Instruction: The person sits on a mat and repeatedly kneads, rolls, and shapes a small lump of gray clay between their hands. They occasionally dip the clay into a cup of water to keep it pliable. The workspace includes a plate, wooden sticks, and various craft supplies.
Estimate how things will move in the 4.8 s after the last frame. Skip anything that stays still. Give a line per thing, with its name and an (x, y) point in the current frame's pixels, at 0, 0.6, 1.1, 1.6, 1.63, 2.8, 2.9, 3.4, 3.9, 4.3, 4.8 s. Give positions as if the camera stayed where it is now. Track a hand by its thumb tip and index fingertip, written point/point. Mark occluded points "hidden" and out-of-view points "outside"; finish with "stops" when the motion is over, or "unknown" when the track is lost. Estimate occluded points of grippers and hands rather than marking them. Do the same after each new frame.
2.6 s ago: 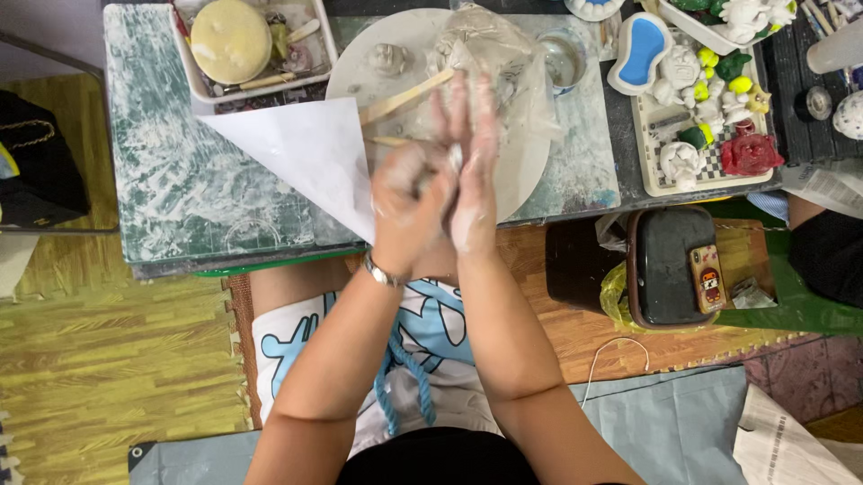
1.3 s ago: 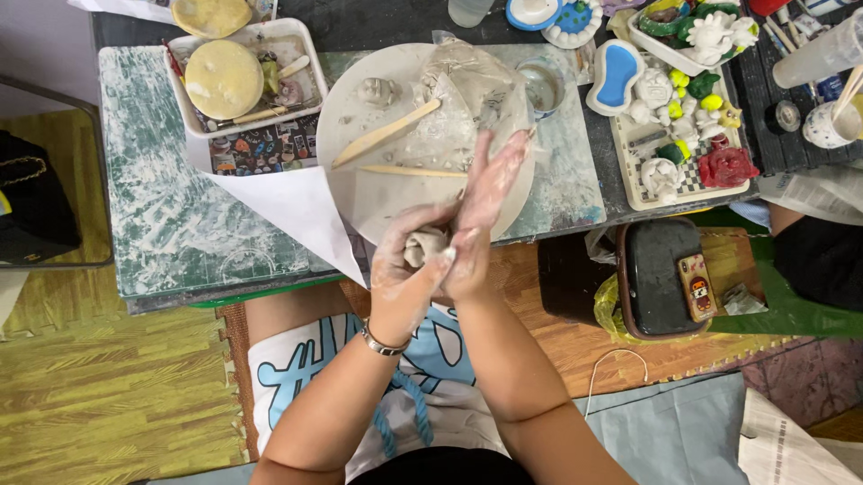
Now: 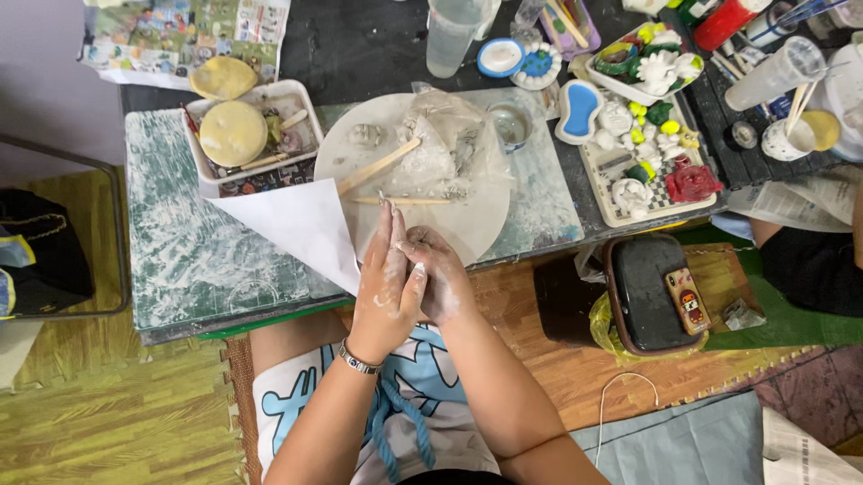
small lump of gray clay: (417, 267) (429, 327) (452, 407) outside outside (373, 474) (385, 443) (434, 326) (431, 329) (441, 323) (444, 316)
paper sheet with colorful print and white back: (287, 220) (287, 220) (287, 220) (287, 220) (287, 220) (287, 220) (287, 220) (287, 220) (287, 220) (287, 220) (275, 236)
left hand: (422, 267)/(396, 213) (441, 337)/(429, 283) (483, 433)/(459, 367) outside/(378, 374) outside/(388, 377) (348, 474)/(382, 458) (367, 458)/(398, 422) (443, 442)/(390, 338) (394, 381)/(401, 302) (334, 315)/(328, 256) (364, 258)/(331, 207)
right hand: (410, 242)/(409, 240) (430, 286)/(428, 296) (452, 357)/(457, 362) outside outside (443, 478)/(476, 354) (444, 449)/(465, 325) (411, 329)/(415, 295) (419, 330)/(423, 315) (413, 320)/(424, 320) (410, 311)/(427, 315)

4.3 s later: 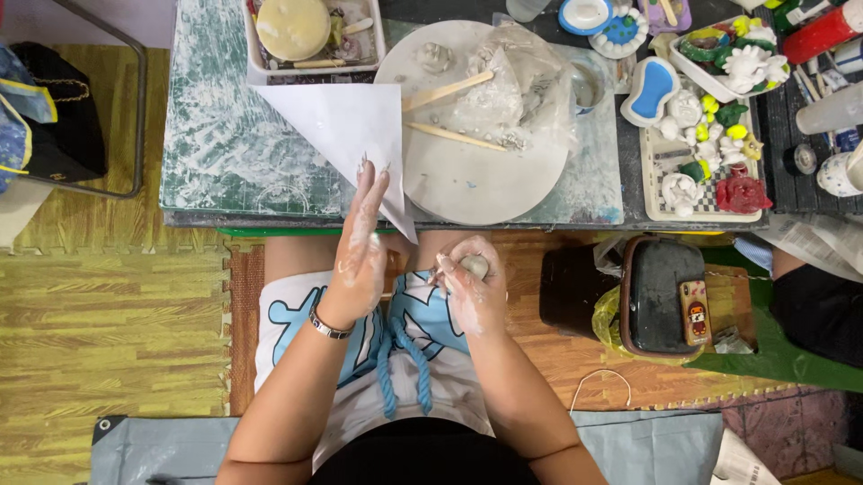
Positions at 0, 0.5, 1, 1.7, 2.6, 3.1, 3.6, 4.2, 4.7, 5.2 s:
small lump of gray clay: (472, 268) (473, 263) (435, 257) (462, 234) (447, 194) (420, 208) (411, 210) (395, 213) (398, 277) (403, 295)
paper sheet with colorful print and white back: (337, 139) (327, 146) (327, 151) (318, 153) (321, 136) stops
left hand: (380, 233)/(380, 176) (411, 188)/(393, 126) (314, 233)/(295, 202) (362, 225)/(362, 211) (337, 163)/(361, 153) (331, 186)/(348, 178) (281, 186)/(331, 146) (330, 197)/(372, 130) (404, 226)/(419, 196) (445, 318)/(425, 211)
right hand: (445, 260)/(455, 262) (440, 252)/(456, 259) (404, 254)/(418, 261) (434, 224)/(441, 223) (429, 174)/(440, 186) (421, 192)/(415, 195) (313, 249)/(313, 203) (404, 226)/(408, 162) (411, 283)/(420, 180) (462, 277)/(487, 187)

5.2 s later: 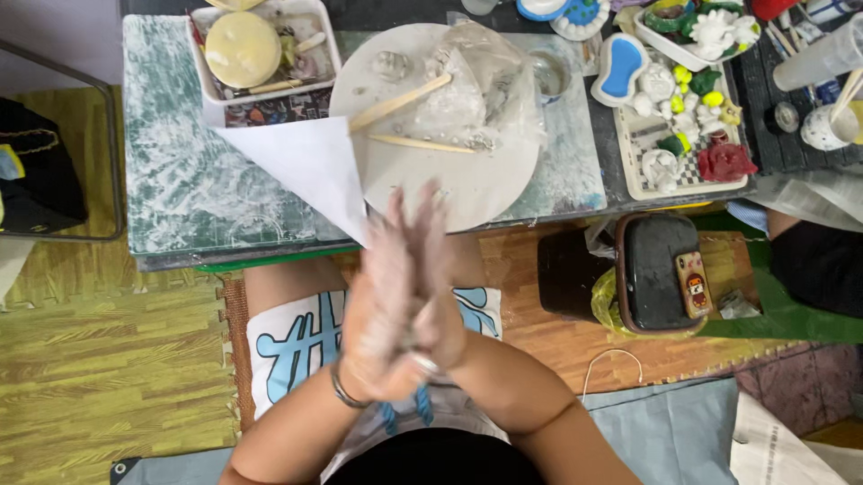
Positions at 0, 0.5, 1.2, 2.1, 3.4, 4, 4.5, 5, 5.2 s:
small lump of gray clay: (379, 334) (385, 360) hidden (399, 326) hidden (399, 298) hidden hidden hidden
left hand: (419, 356)/(388, 251) (385, 303)/(375, 229) (333, 294)/(362, 240) (360, 306)/(368, 222) (330, 261)/(394, 227) (340, 257)/(416, 231) (341, 264)/(390, 228) (364, 271)/(399, 245) (336, 272)/(381, 231)
right hand: (435, 311)/(453, 214) (384, 370)/(396, 290) (363, 333)/(341, 287) (391, 345)/(386, 241) (361, 331)/(354, 263) (384, 320)/(380, 255) (369, 356)/(340, 321) (368, 352)/(359, 302) (369, 367)/(355, 319)

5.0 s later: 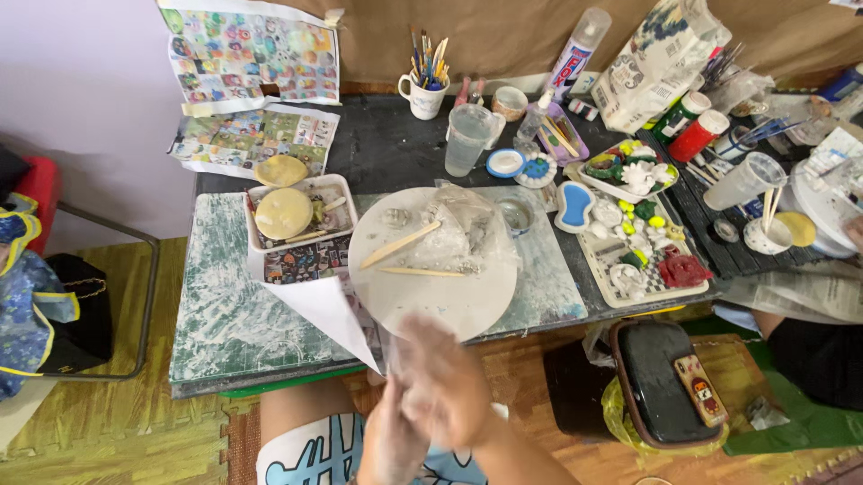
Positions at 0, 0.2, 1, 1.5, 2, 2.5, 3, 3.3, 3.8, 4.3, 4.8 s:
small lump of gray clay: hidden hidden hidden (441, 367) (479, 343) (462, 365) (443, 390) (414, 369) (432, 365) (464, 359) (454, 371)
left hand: (380, 368)/(410, 345) (358, 367)/(394, 331) (378, 379)/(420, 341) (378, 361)/(446, 340) (384, 357)/(432, 346) (380, 339)/(404, 318) (447, 374)/(443, 331) (391, 382)/(371, 335) (391, 443)/(346, 336) (385, 404)/(357, 319) (398, 396)/(384, 316)
right hand: (386, 439)/(377, 389) (387, 456)/(374, 407) (386, 481)/(371, 435) (409, 416)/(427, 358) (490, 315)/(488, 324) (457, 331)/(458, 349) (512, 319)/(487, 301) (442, 350)/(442, 301) (411, 367)/(418, 349) (439, 354)/(443, 351) (446, 354)/(438, 362)

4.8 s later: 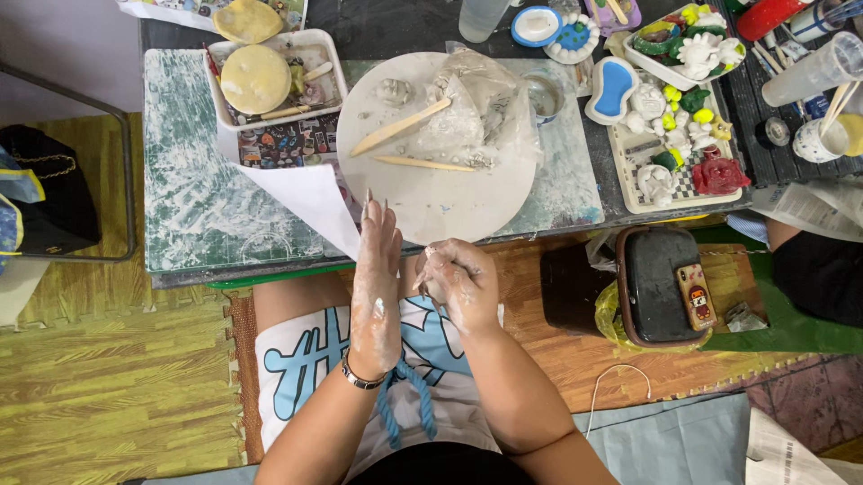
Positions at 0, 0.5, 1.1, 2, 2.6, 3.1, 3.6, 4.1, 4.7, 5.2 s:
small lump of gray clay: (445, 276) (395, 321) (447, 343) (439, 323) (422, 315) (407, 308) hidden hidden (381, 329) hidden
left hand: (380, 304)/(367, 212) (358, 282)/(370, 203) (384, 356)/(378, 252) (351, 299)/(412, 245) (300, 332)/(363, 232) (338, 278)/(410, 246) (332, 271)/(387, 241) (369, 281)/(409, 253) (324, 280)/(379, 236) (374, 273)/(459, 254)
right hand: (437, 258)/(428, 266) (417, 343)/(411, 237) (428, 369)/(439, 259) (419, 265)/(411, 215) (396, 407)/(416, 292) (377, 328)/(361, 275) (360, 361)/(341, 314) (376, 331)/(362, 301) (362, 370)/(350, 350) (366, 357)/(356, 337)

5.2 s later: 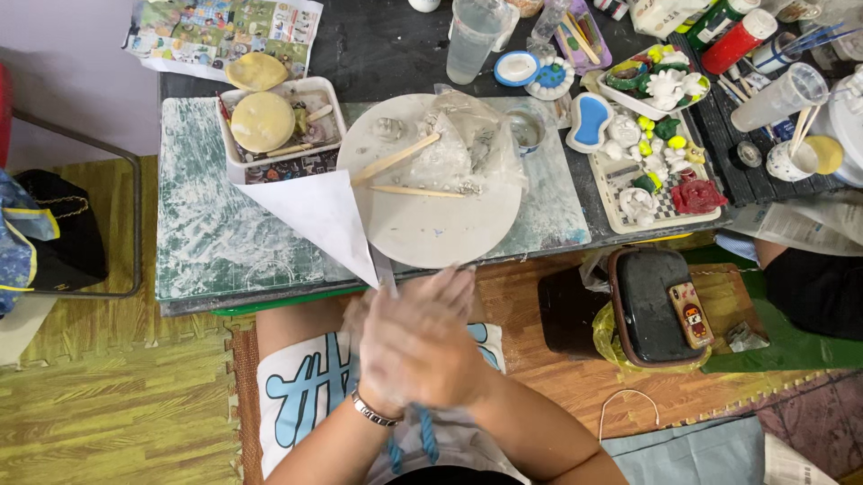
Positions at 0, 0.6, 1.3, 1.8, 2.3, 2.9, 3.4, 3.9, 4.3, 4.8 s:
small lump of gray clay: hidden hidden hidden (401, 315) (414, 338) (433, 369) (424, 368) (426, 362) (419, 385) (442, 358)
left hand: (372, 285)/(450, 265) (336, 286)/(385, 259) (351, 294)/(400, 266) (304, 298)/(391, 257) (316, 302)/(386, 261) (386, 375)/(443, 287) (367, 470)/(373, 292) (437, 436)/(411, 261) (448, 369)/(381, 266) (393, 406)/(403, 266)
right hand: (367, 363)/(356, 344) (360, 376)/(361, 316) (380, 345)/(381, 290) (381, 360)/(385, 289) (371, 414)/(354, 344) (409, 420)/(415, 335) (437, 393)/(428, 273) (467, 377)/(481, 272) (459, 428)/(515, 291) (451, 403)/(519, 271)

